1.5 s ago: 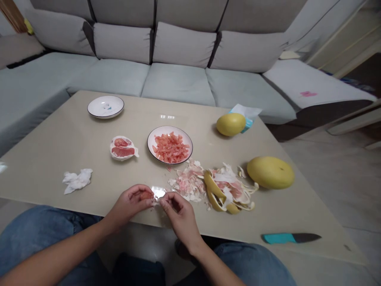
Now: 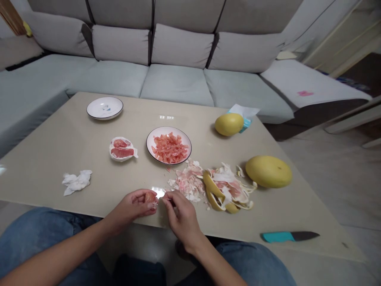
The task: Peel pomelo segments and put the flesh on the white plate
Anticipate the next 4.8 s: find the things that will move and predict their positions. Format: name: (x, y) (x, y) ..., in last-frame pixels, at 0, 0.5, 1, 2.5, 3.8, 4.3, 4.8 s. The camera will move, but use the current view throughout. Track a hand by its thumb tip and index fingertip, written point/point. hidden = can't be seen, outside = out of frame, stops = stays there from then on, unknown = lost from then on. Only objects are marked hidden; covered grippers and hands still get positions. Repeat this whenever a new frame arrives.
small pink pomelo segment: (151, 199) (150, 198) (151, 195) (155, 206) (153, 205) stops
left hand: (154, 204)/(157, 196) (145, 190)/(156, 190) (148, 195)/(157, 189) (154, 207)/(153, 202) (155, 207)/(155, 204) (155, 209)/(154, 200) (156, 210)/(155, 202)
right hand: (167, 200)/(162, 204) (183, 187)/(179, 180) (177, 190)/(174, 185) (161, 202)/(160, 207) (160, 207)/(161, 213) (173, 194)/(174, 202) (161, 206)/(159, 204)

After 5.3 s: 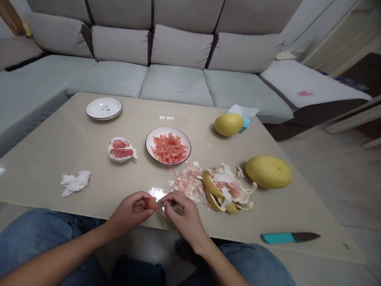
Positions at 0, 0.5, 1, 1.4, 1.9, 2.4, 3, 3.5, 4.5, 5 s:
small pink pomelo segment: (152, 204) (152, 206) (151, 203) (153, 205) (154, 208) (154, 205) (155, 199) (152, 195) (153, 203) (150, 207)
left hand: (155, 212)/(154, 203) (155, 213)/(155, 205) (154, 209)/(151, 205) (154, 209)/(154, 204) (154, 208)/(152, 205) (152, 203)/(151, 202) (151, 197)/(151, 196) (150, 193)/(151, 191) (156, 202)/(157, 203) (156, 205)/(153, 209)
right hand: (166, 203)/(161, 205) (165, 208)/(159, 209) (157, 208)/(156, 203) (157, 208)/(154, 206) (157, 206)/(155, 206) (161, 200)/(161, 202) (168, 194)/(166, 195) (174, 189)/(172, 190) (164, 193)/(162, 193) (168, 190)/(167, 191)

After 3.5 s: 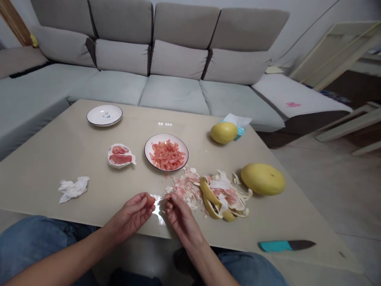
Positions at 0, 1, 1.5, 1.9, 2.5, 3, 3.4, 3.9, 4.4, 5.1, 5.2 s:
small pink pomelo segment: (151, 201) (152, 210) (149, 213) (140, 211) (139, 213) (140, 212) (136, 202) (134, 199) (132, 188) (147, 197) (148, 199)
left hand: (149, 199)/(149, 197) (155, 209)/(155, 210) (155, 211)/(151, 216) (149, 202)/(146, 207) (149, 217)/(147, 221) (148, 214)/(147, 219) (145, 201)/(145, 203) (143, 197)/(143, 198) (135, 188)/(134, 184) (146, 199)/(146, 193) (147, 200)/(146, 195)
right hand: (172, 195)/(171, 196) (162, 199)/(161, 199) (167, 196)/(165, 198) (177, 167)/(174, 165) (145, 217)/(142, 212) (151, 211)/(150, 219) (176, 173)/(176, 173) (179, 172)/(171, 163) (142, 209)/(140, 208) (152, 203)/(151, 196) (150, 203)/(149, 197)

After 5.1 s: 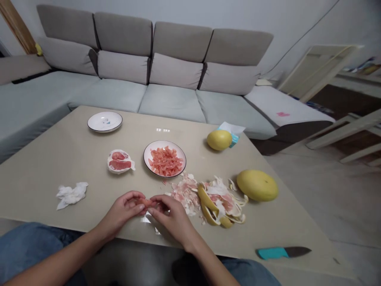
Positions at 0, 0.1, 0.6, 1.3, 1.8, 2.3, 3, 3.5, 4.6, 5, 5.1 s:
small pink pomelo segment: (146, 203) (147, 204) (145, 211) (145, 211) (146, 215) (144, 213) (142, 210) (144, 216) stops
left hand: (145, 205)/(145, 199) (146, 206)/(146, 200) (148, 216)/(147, 209) (149, 216)/(147, 206) (152, 221)/(149, 216) (150, 217)/(147, 213) (147, 211)/(146, 208) (150, 218)/(150, 215) (148, 218)/(149, 222) stops
right hand: (151, 209)/(150, 202) (150, 209)/(148, 203) (150, 214)/(148, 214) (149, 216)/(149, 210) (152, 219)/(149, 218) (153, 214)/(152, 213) (159, 208)/(154, 207) (159, 209)/(157, 204) (153, 213)/(150, 209) (148, 219)/(149, 210) (147, 219)/(149, 213)

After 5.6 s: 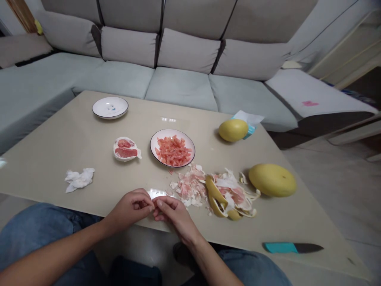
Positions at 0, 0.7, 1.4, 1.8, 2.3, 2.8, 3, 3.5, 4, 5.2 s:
small pink pomelo segment: (150, 207) (145, 195) (129, 170) (142, 186) (162, 195) (181, 199) (187, 195) (165, 199) (160, 201) (165, 203)
left hand: (154, 207)/(155, 213) (147, 185)/(152, 192) (131, 173)/(134, 167) (138, 183)/(144, 179) (142, 180)/(152, 182) (185, 142)/(182, 128) (188, 148)/(185, 136) (167, 203)/(167, 194) (163, 205)/(165, 199) (167, 214)/(171, 199)
right hand: (158, 200)/(153, 202) (180, 169)/(179, 166) (167, 174)/(162, 172) (144, 190)/(143, 182) (165, 198)/(167, 194) (185, 202)/(185, 198) (191, 200)/(191, 196) (170, 206)/(171, 200) (170, 208)/(167, 206) (170, 208)/(167, 216)

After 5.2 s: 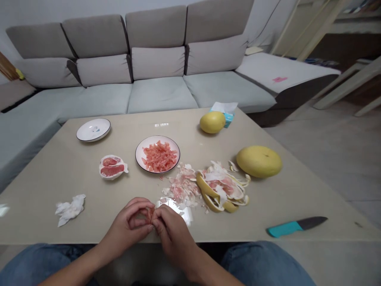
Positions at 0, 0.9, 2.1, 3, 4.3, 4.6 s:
small pink pomelo segment: (150, 214) (150, 215) (151, 222) (149, 213) (151, 216) (150, 216)
left hand: (153, 226)/(155, 209) (152, 225)/(152, 210) (151, 228)/(157, 217) (146, 209)/(154, 204) (153, 220)/(154, 209) (149, 218)/(152, 208)
right hand: (156, 218)/(154, 227) (156, 217)/(155, 228) (158, 226)/(153, 227) (158, 219)/(155, 222) (161, 219)/(158, 224) (160, 216)/(157, 219)

